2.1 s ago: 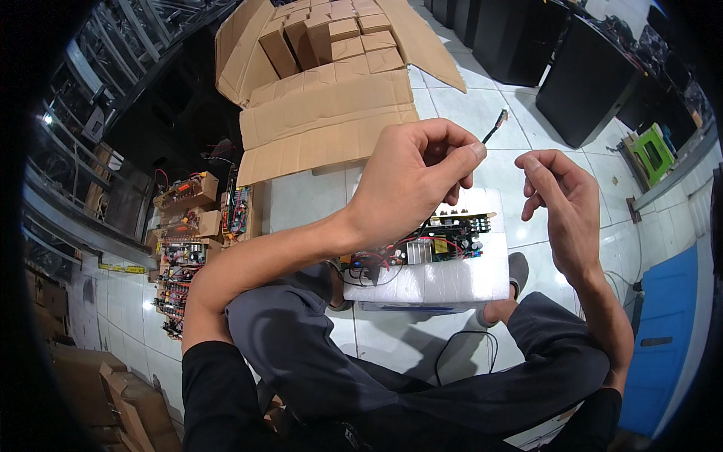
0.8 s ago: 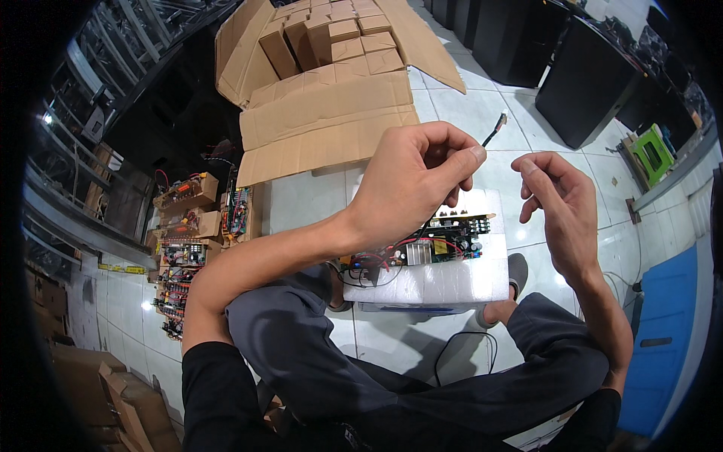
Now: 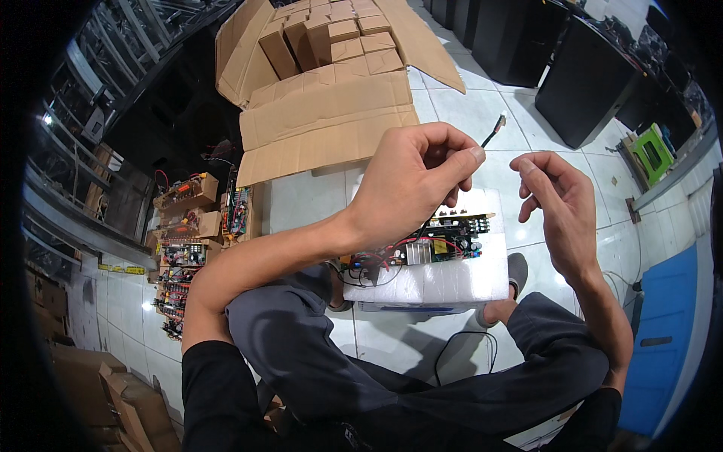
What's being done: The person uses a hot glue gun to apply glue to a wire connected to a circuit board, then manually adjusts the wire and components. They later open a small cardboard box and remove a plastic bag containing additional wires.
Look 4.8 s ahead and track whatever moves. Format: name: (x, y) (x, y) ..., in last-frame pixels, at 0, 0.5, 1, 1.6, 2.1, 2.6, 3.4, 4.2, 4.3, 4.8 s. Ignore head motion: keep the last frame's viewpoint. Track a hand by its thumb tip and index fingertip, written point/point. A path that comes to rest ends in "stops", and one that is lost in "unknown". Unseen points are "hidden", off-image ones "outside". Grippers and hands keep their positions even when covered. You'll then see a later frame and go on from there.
black cable with white connector: (487, 140) (489, 148) (495, 157) (498, 162) (500, 165) (501, 164) (494, 156) (490, 178) stops
left hand: (481, 158)/(481, 166) (479, 161)/(481, 176) (484, 166)/(484, 182) (487, 171)/(487, 185) (484, 179)/(485, 186) (484, 177)/(484, 185) (486, 178)/(481, 180) (479, 199)/(467, 194) stops
right hand: (524, 165)/(511, 171) (539, 156)/(524, 156) (537, 161)/(528, 138) (534, 165)/(525, 145) (534, 164)/(525, 148) (535, 165)/(526, 148) (538, 164)/(528, 145) (537, 158)/(526, 148) (536, 158)/(525, 150) (534, 159)/(525, 163)

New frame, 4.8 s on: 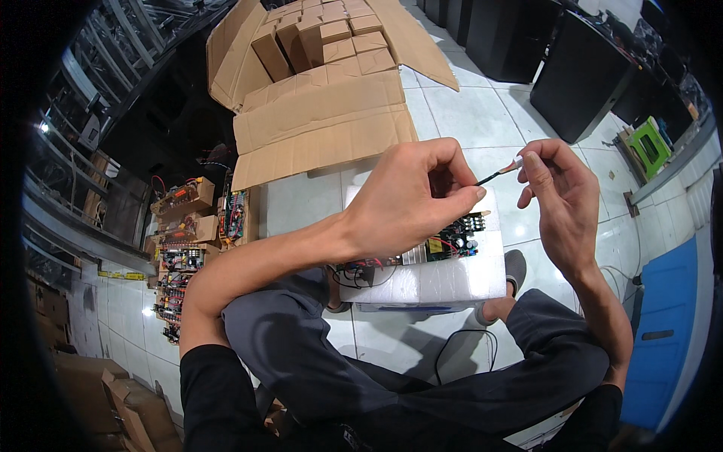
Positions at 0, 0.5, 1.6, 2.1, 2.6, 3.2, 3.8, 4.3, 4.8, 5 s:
black cable with white connector: (486, 180) (487, 178) (487, 173) (488, 174) (491, 174) (490, 171) (484, 151) (478, 143) stops
left hand: (475, 200)/(463, 195) (476, 197)/(465, 192) (475, 192)/(464, 189) (477, 194)/(467, 189) (481, 190)/(470, 188) (478, 192)/(470, 186) (474, 170)/(470, 177) (469, 157)/(468, 172) (472, 161)/(466, 172) (471, 163)/(468, 170)
right hand: (527, 156)/(518, 159) (526, 155)/(517, 163) (526, 158)/(515, 162) (527, 155)/(511, 170) (523, 151)/(505, 172) (528, 150)/(510, 165) (518, 156)/(502, 165) (474, 213)/(472, 212) (457, 248)/(463, 232) (458, 247)/(463, 230)

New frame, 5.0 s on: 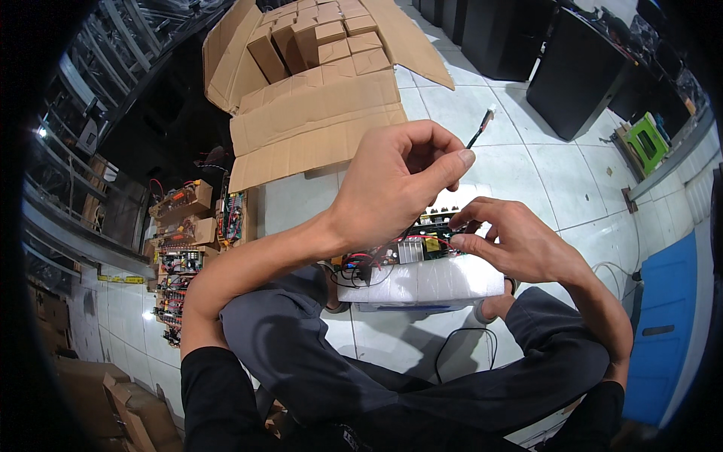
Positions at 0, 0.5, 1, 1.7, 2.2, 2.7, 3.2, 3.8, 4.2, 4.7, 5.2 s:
black cable with white connector: (472, 140) (466, 141) (469, 141) (479, 163) (484, 171) (484, 172) (482, 169) (487, 174) (488, 168) (486, 176) (488, 181)
left hand: (465, 160)/(463, 167) (465, 154)/(465, 152) (470, 158)/(467, 162) (477, 181)/(469, 183) (479, 190)/(471, 192) (480, 192)/(471, 191) (479, 187)/(470, 191) (483, 193)/(474, 196) (480, 190)/(475, 189) (481, 195)/(474, 196) (486, 201)/(477, 200)
right hand: (455, 245)/(460, 228) (456, 239)/(462, 231) (461, 233)/(462, 220) (507, 166)/(489, 161) (500, 171)/(488, 165) (500, 171)/(489, 166) (499, 172)/(488, 167) (501, 170)/(489, 167) (498, 171)/(486, 166) (498, 166)/(488, 169) (499, 169)/(492, 175)

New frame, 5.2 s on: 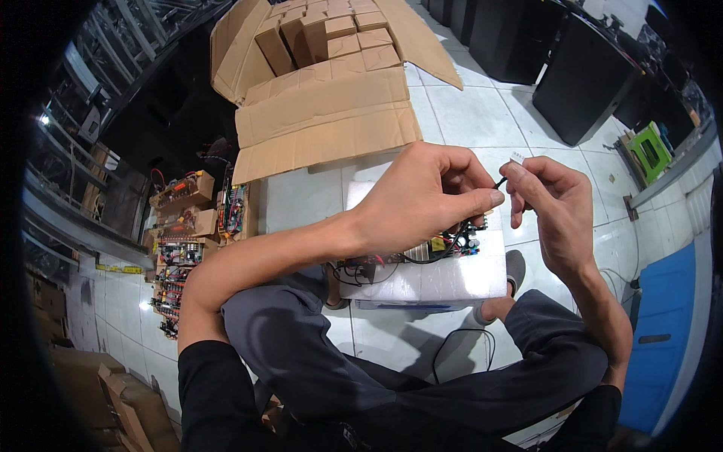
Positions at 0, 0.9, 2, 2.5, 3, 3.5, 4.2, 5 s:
left hand: (497, 203)/(488, 202) (494, 197)/(486, 200) (488, 181)/(492, 203) (490, 187)/(492, 211) stops
right hand: (511, 172)/(503, 178) (534, 152)/(506, 168) (519, 165)/(510, 150) (515, 170)/(501, 160) (531, 156)/(509, 167) (533, 154)/(509, 173) (536, 151)/(517, 171) (535, 154)/(515, 172)

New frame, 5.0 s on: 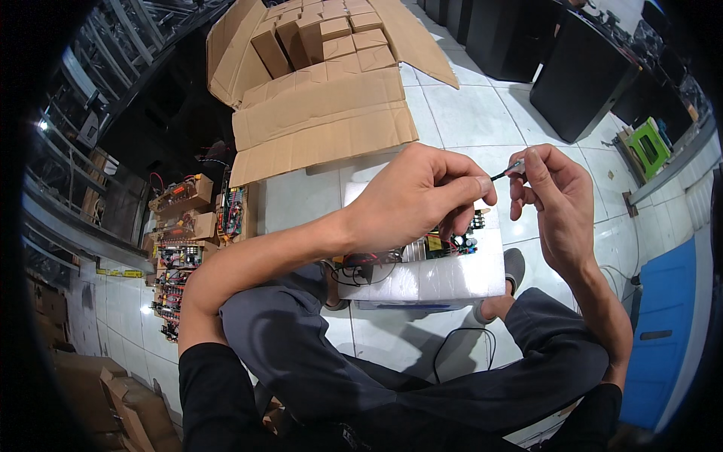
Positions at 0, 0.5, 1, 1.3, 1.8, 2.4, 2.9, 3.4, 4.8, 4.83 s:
circuit board with heatsink and wires: (416, 247) (416, 247) (416, 247) (416, 247) (416, 247) (410, 244) (411, 242) (428, 236) (198, 189) (184, 199)
black cable with white connector: (497, 176) (500, 180) (492, 166) (472, 148) (459, 152) (474, 185) (470, 196) hidden hidden hidden
left hand: (486, 186)/(488, 211) (489, 189)/(489, 211) (482, 180)/(485, 197) (481, 167)/(477, 173) (475, 167)/(467, 173) (440, 241)/(431, 210) (435, 244)/(424, 202) (457, 231)/(449, 210) (235, 147)/(237, 110) (215, 153)/(216, 119)
right hand: (529, 151)/(510, 170) (533, 151)/(516, 175) (537, 144)/(513, 160) (508, 162)/(489, 179) (464, 191)/(460, 203) (476, 195)/(479, 199) (475, 199)/(480, 208) (504, 185)/(505, 194) (507, 174)/(507, 184) (507, 174)/(507, 185)

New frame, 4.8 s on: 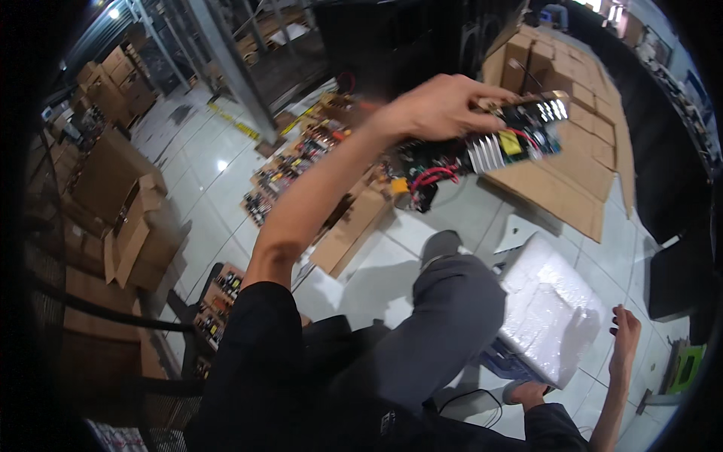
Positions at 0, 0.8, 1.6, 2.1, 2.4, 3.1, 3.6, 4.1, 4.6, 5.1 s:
circuit board with heatsink and wires: (479, 145) (352, 219) stops
left hand: (500, 128)/(506, 100) (356, 207)/(352, 191) (355, 209)/(348, 196) (357, 211)/(343, 204) (379, 221)/(368, 215) (385, 210)/(378, 203) (376, 205)/(376, 202) (359, 194)/(354, 194) (369, 202)/(359, 195) (377, 184)/(369, 170)
right hand: (622, 307)/(613, 313) (617, 297)/(610, 304) (611, 295)/(605, 304) (611, 295)/(606, 303) (614, 294)/(608, 305) (611, 300)/(605, 308) (606, 299)/(601, 310) stops

